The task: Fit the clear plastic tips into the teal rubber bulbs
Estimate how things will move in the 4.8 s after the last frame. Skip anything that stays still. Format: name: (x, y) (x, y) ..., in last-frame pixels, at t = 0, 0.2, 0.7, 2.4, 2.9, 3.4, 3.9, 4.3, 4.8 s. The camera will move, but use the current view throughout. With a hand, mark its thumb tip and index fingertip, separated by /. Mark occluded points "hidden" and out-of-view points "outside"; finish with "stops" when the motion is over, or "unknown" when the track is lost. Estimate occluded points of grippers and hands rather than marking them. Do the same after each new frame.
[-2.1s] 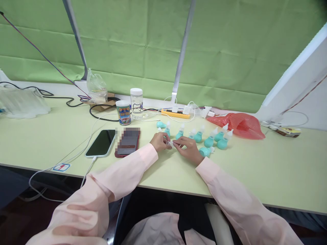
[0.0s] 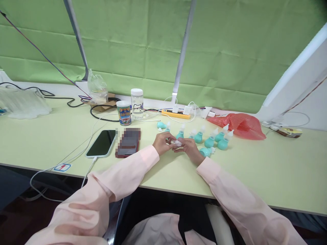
teal rubber bulb: (161, 125) (161, 125) (161, 125) hidden (164, 144) (172, 143) (170, 141) (169, 140) (165, 143)
right hand: (179, 139)/(175, 143) (177, 143)/(174, 143) (177, 143)/(174, 143) (176, 146)/(174, 148) (175, 148)/(176, 145) (177, 143)/(177, 137) (181, 137)/(182, 137) (181, 139)/(181, 139) (176, 148)/(175, 144)

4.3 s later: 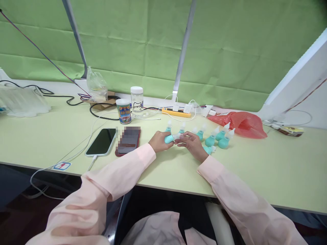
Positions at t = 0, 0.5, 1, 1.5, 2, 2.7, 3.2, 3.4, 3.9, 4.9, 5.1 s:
clear plastic tip: (177, 139) (174, 143) (175, 143) (175, 144) (175, 146) (165, 148) (171, 142) (174, 139) (172, 144) (173, 147) (174, 146)
teal rubber bulb: (169, 139) (165, 142) (167, 141) (168, 144) (168, 145) (164, 131) (163, 135) (164, 137) (162, 139) (164, 143) (165, 143)
left hand: (173, 142)/(171, 142) (172, 149)/(170, 146) (173, 149)/(169, 147) (171, 149)/(169, 147) (171, 148)/(168, 145) (172, 133)/(167, 127) (171, 138)/(167, 134) (169, 141)/(168, 137) (168, 145)/(168, 142) (170, 149)/(171, 144) (170, 149)/(171, 144)
right hand: (181, 138)/(181, 138) (177, 147)/(175, 143) (176, 147)/(174, 144) (177, 147)/(176, 151) (176, 145)/(177, 152) (171, 147)/(169, 140) (174, 145)/(172, 146) (177, 143)/(175, 140) (177, 148)/(173, 147) (178, 149)/(176, 152) (178, 149)/(176, 152)

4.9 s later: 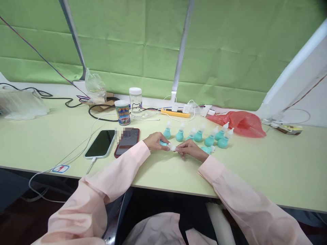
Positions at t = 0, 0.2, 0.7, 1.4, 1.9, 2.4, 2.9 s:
clear plastic tip: (173, 148) (173, 147) (167, 128) (153, 122) stops
teal rubber bulb: (163, 144) (164, 143) (158, 130) (153, 131) stops
teal rubber bulb with tip: (191, 137) (191, 137) (191, 137) (191, 137) (191, 137) (180, 136) (168, 145)
left hand: (169, 150)/(170, 145) (170, 150)/(170, 144) (166, 132)/(163, 129) (155, 128)/(154, 120) (160, 125)/(160, 118) (177, 143)/(177, 133) (178, 146)/(176, 144)
right hand: (177, 149)/(175, 152) (178, 149)/(176, 152) (176, 145)/(171, 146) (182, 140)/(181, 138) (189, 133)/(193, 123) (185, 134)/(189, 128) (179, 138)/(182, 147)

